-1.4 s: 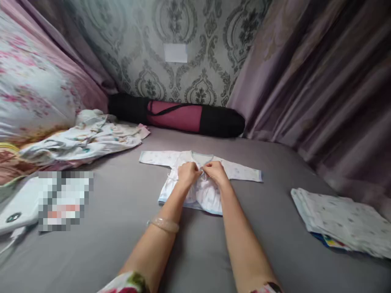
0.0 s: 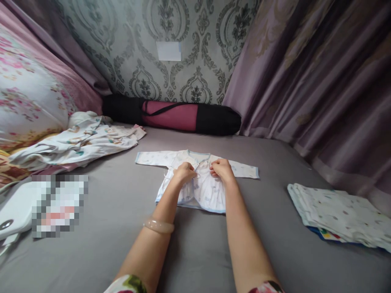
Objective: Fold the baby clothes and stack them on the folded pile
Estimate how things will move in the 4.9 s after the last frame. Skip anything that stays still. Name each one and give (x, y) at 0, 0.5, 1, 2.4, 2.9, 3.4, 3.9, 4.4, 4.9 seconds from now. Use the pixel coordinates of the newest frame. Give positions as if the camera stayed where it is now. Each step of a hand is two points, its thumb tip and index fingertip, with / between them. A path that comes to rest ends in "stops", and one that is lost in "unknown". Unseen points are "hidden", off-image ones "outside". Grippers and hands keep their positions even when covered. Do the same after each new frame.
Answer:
left hand: (195, 176)/(194, 174) (194, 174)/(194, 177) (194, 176)/(194, 177) (195, 168)/(195, 171) (191, 172)/(192, 170) (191, 174)/(192, 172) (190, 170)/(191, 169) (180, 158)/(179, 160) (180, 147)/(179, 151)
right hand: (211, 167)/(209, 166) (201, 155)/(200, 160) (197, 156)/(193, 155) (206, 162)/(202, 160) (203, 161)/(203, 159) (201, 160)/(205, 153) (200, 160)/(206, 154) (183, 168)/(186, 159) (192, 186)/(198, 173)

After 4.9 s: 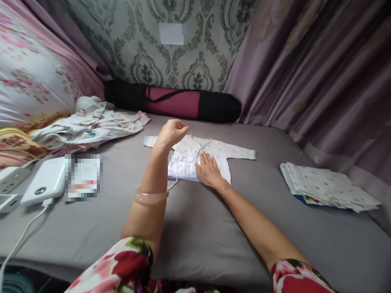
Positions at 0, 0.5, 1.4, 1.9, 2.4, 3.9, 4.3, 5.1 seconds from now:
left hand: (189, 127)/(186, 131) (176, 163)/(171, 167) (183, 153)/(180, 155) (175, 162)/(175, 158) (174, 167)/(174, 159) (179, 170)/(183, 169) (181, 171)/(184, 173) (197, 177)/(197, 178)
right hand: (197, 165)/(202, 155) (195, 167)/(197, 157) (225, 190)/(227, 197) (225, 174)/(220, 176) (201, 176)/(197, 164) (187, 157)/(191, 147) (204, 155)/(208, 145) (202, 176)/(198, 174)

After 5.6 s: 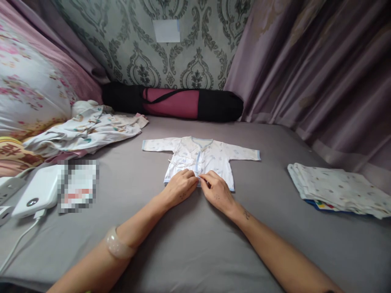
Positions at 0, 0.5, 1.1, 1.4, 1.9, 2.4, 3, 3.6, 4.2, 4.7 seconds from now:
left hand: (198, 183)/(196, 185) (195, 182)/(195, 185) (196, 187)/(203, 176) (196, 189)/(203, 179) (196, 192)/(203, 178) (197, 189)/(202, 179) (197, 187)/(201, 180) (189, 177)/(191, 178) (171, 172)/(167, 170) (178, 173)/(176, 169)
right hand: (202, 179)/(196, 177) (200, 185)/(194, 185) (199, 163)/(200, 154) (194, 158)/(196, 152) (183, 151)/(186, 146) (179, 144)/(182, 138) (199, 147)/(205, 142) (216, 163)/(214, 154) (228, 176)/(236, 184) (230, 186)/(225, 174)

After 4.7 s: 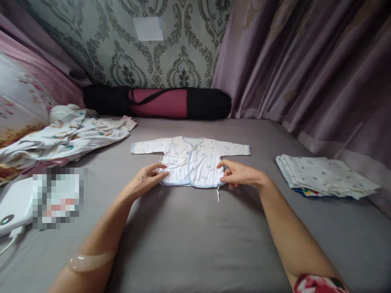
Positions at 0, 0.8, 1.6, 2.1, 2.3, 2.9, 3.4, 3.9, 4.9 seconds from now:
left hand: (169, 174)/(167, 169) (161, 165)/(159, 168) (161, 164)/(159, 168) (163, 161)/(157, 167) (161, 161)/(156, 167) stops
right hand: (222, 182)/(216, 171) (251, 149)/(252, 147) (240, 141)/(240, 142) (224, 125)/(222, 127) (215, 127)/(214, 130) (197, 139)/(198, 139) (196, 140)/(196, 140) (203, 142)/(213, 139) (200, 144)/(211, 140)

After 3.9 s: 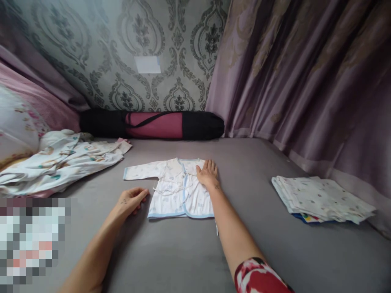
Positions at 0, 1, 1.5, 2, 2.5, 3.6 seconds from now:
left hand: (153, 190)/(148, 196) (152, 189)/(148, 196) (152, 190)/(148, 196) (151, 188)/(147, 195) (128, 176)/(125, 178) unknown
right hand: (198, 165)/(208, 160) (195, 166)/(206, 161) (181, 170)/(188, 162) (177, 173)/(185, 164) (178, 174)/(185, 164) (180, 169)/(182, 163)

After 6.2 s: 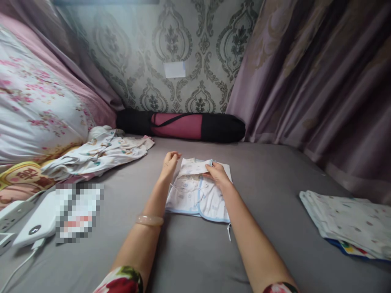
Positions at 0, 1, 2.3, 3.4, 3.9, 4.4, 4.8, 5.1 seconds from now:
left hand: (178, 155)/(178, 153) (194, 170)/(196, 162) (194, 168)/(190, 161) (200, 173)/(199, 166) (191, 171)/(192, 166) (191, 169)/(195, 162) (192, 180)/(194, 172) (168, 196)/(167, 186)
right hand: (205, 165)/(204, 164) (197, 171)/(197, 161) (204, 169)/(208, 162) (213, 169)/(219, 165) (201, 173)/(203, 166) (196, 173)/(196, 166) (220, 181)/(218, 175) (240, 209)/(237, 201)

